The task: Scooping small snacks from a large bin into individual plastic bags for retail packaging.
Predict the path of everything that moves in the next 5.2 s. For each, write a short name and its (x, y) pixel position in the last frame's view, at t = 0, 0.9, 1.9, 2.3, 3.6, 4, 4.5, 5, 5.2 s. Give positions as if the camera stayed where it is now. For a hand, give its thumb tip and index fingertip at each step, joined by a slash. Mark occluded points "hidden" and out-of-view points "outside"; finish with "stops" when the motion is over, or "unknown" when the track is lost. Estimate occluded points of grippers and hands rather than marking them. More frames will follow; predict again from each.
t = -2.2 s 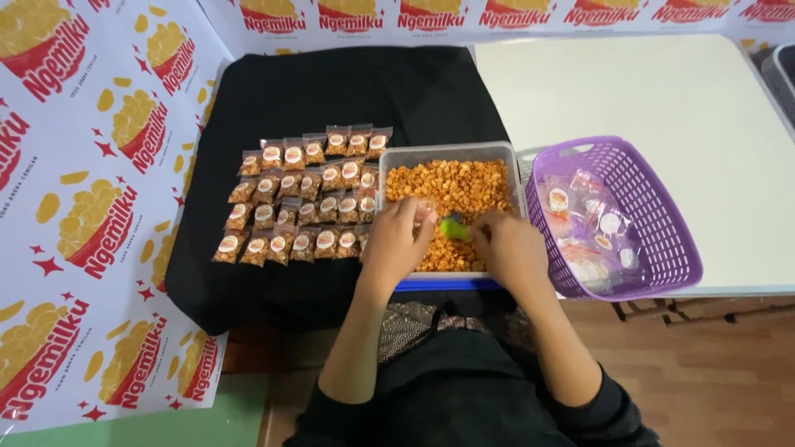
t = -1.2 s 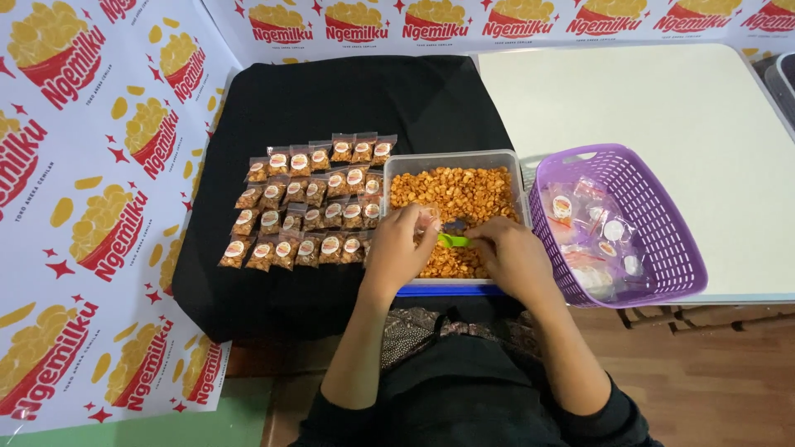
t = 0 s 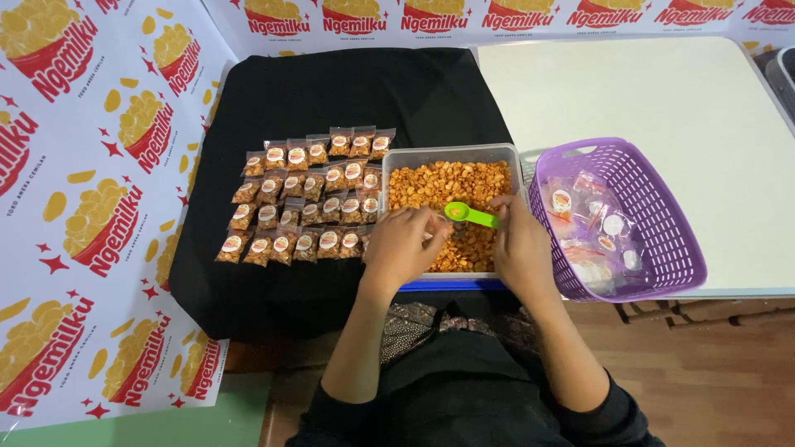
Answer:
green plastic scoop: (470, 215) (448, 217) (459, 228) (459, 232) (459, 215) (460, 214) (465, 235) (461, 239) (462, 242)
small clear plastic bag: (432, 230) (434, 228) (431, 220) (429, 226) (431, 234) (427, 231) (429, 223) (414, 220) (417, 220)
left hand: (446, 231)/(436, 232) (449, 233)/(435, 231) (446, 226)/(436, 222) (447, 224)/(437, 221) (451, 233)/(439, 227) (443, 230)/(437, 232) (440, 228)/(438, 228) (432, 209)/(411, 211) (446, 215)/(422, 203)
right hand: (503, 213)/(491, 206) (477, 239)/(468, 231) (479, 233)/(471, 228) (475, 233)/(469, 230) (487, 224)/(488, 220) (486, 227)/(487, 227) (480, 231)/(477, 230) (477, 237)/(475, 231) (473, 235)/(477, 227)

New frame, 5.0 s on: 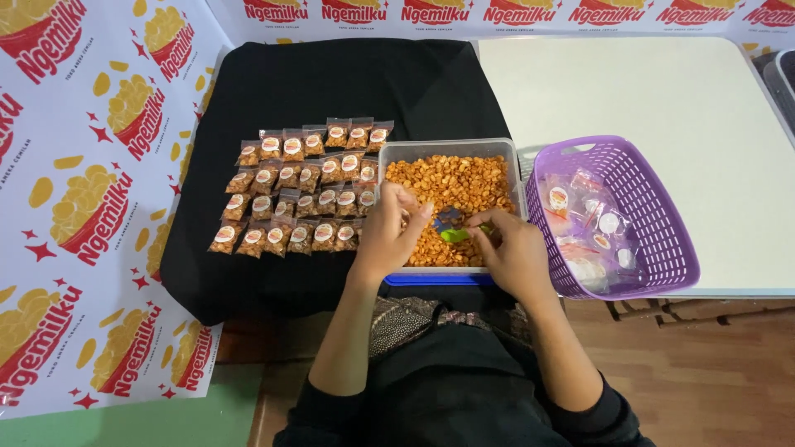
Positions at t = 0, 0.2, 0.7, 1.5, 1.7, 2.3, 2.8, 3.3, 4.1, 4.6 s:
green plastic scoop: (457, 233) (459, 237) (462, 232) (461, 234) (459, 237) (460, 226) (458, 217) (441, 216) (456, 233) (457, 237)
small clear plastic bag: (411, 214) (414, 214) (427, 224) (424, 212) (423, 212) (428, 221) (430, 224) (428, 225) stops
left hand: (430, 203)/(408, 205) (443, 209)/(419, 196) (445, 233)/(435, 221) (432, 217)/(431, 207) (431, 219)/(426, 195) (422, 226)/(431, 179) (434, 236)/(439, 196) (438, 227)/(433, 186) (435, 220)/(432, 186) (436, 220)/(433, 193)
right hand: (474, 232)/(472, 226) (469, 230)/(474, 222) (471, 223)/(474, 220) (476, 228)/(474, 222) (474, 237)/(469, 226) (487, 222)/(476, 214) (491, 221)/(481, 213) (475, 236)/(464, 231) (469, 239)/(468, 236) outside

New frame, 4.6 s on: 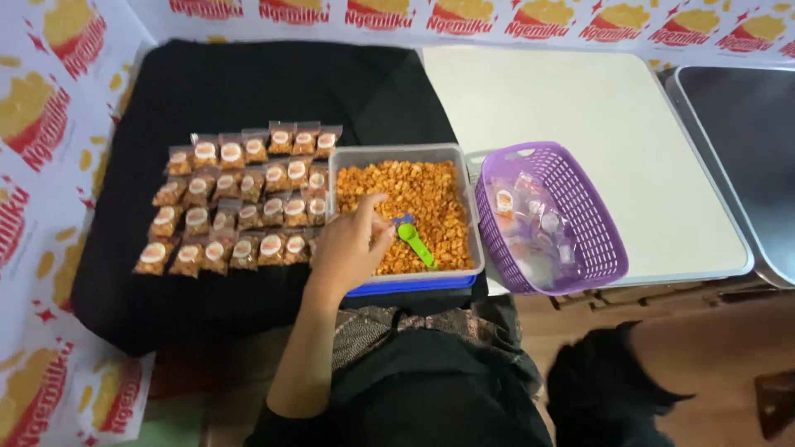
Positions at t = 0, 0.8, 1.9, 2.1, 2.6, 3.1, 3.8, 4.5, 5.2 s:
green plastic scoop: (415, 243) (415, 243) (404, 226) (406, 235) (407, 222) (410, 213) (413, 230) (406, 211) (409, 235)
right hand: (771, 192)/(726, 152) (432, 246)/(434, 237) (419, 237)/(420, 218) (420, 242)/(424, 225) (425, 226)/(416, 219) (438, 230)/(421, 215) (431, 224)/(425, 217) (432, 221)/(423, 212) (420, 227)/(426, 226)

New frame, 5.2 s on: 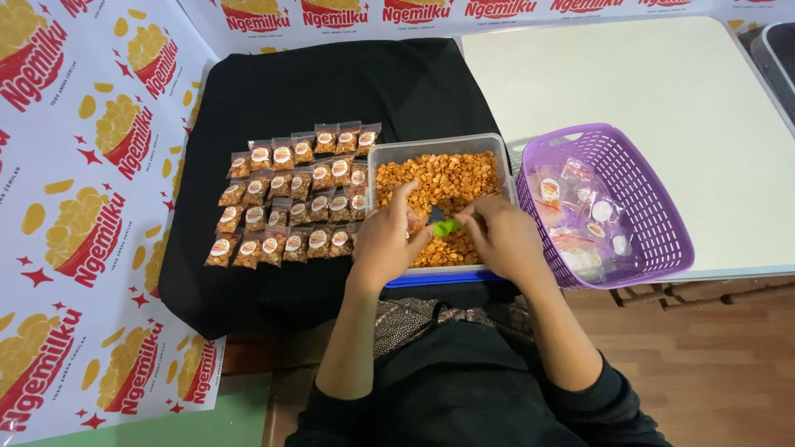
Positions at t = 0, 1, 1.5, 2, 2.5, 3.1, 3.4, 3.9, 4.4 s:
green plastic scoop: (446, 226) (453, 212) (444, 209) (442, 214) (450, 202) (446, 222) (455, 210) (443, 215) (450, 215)
right hand: (457, 217)/(464, 217) (482, 192)/(476, 207) (469, 209)/(471, 208) (467, 212)/(469, 210) (468, 207)/(476, 206) (468, 212)/(468, 213) (487, 194)/(484, 196) (467, 214)/(469, 206) (470, 211)/(468, 210)

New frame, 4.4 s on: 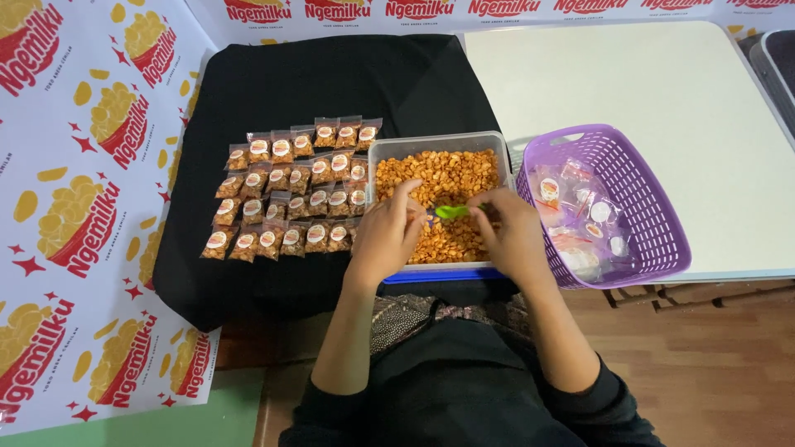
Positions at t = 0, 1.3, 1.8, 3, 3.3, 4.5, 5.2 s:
green plastic scoop: (451, 212) (430, 215) (450, 226) (448, 208) (443, 228) (445, 238) (448, 222)
right hand: (470, 209)/(469, 208) (463, 224)/(454, 220) (467, 223)/(464, 220) (472, 212)/(469, 209) (467, 220)/(464, 219) (458, 238)/(456, 238) (470, 212)/(464, 211)

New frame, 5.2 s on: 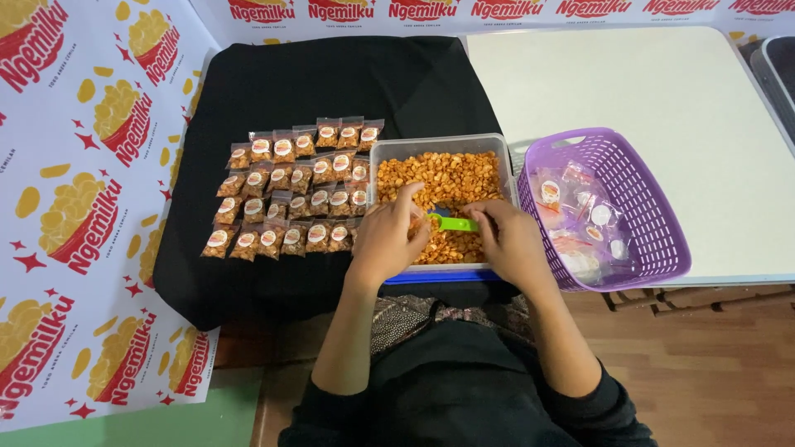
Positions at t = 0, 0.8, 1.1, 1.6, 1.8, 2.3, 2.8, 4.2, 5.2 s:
green plastic scoop: (450, 223) (441, 219) (440, 222) (435, 223) (435, 223) (432, 219) (439, 215) (444, 232) (444, 235)
left hand: (425, 224)/(424, 188) (428, 230)/(423, 184) (429, 227)/(424, 183) (430, 229)/(424, 184) (429, 229)/(424, 184) (428, 228)/(422, 184) (426, 219)/(422, 182) (421, 220)/(413, 175) (421, 224)/(408, 190)
right hand: (472, 214)/(466, 213) (463, 230)/(457, 221) (456, 245)/(455, 228) (458, 246)/(450, 233) (459, 245)/(449, 233) (462, 238)/(453, 231) (468, 230)/(460, 225) stops

